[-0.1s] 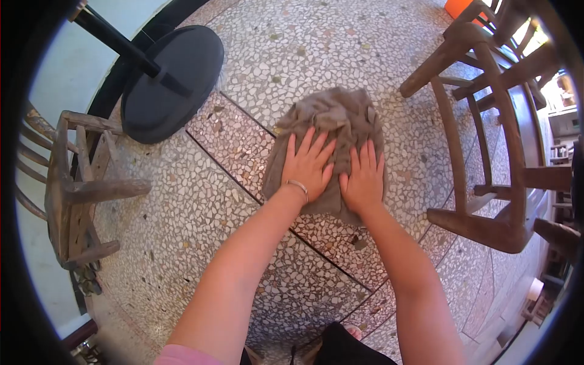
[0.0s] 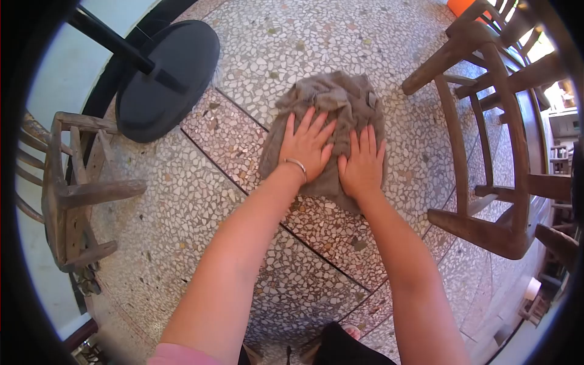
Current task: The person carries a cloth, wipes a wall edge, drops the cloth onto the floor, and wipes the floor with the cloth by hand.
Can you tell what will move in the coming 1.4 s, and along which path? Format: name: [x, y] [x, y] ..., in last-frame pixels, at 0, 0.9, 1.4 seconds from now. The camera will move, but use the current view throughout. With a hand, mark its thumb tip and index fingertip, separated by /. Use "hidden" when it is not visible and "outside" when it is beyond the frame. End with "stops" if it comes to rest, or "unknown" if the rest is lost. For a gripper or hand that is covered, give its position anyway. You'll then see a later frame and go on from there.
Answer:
brown cloth: [326, 137] [393, 284] [285, 257]
left hand: [329, 147]/[333, 122] [371, 315]/[380, 299] [263, 340]/[274, 335]
right hand: [341, 159]/[352, 133] [393, 306]/[405, 289] [277, 266]/[274, 238]

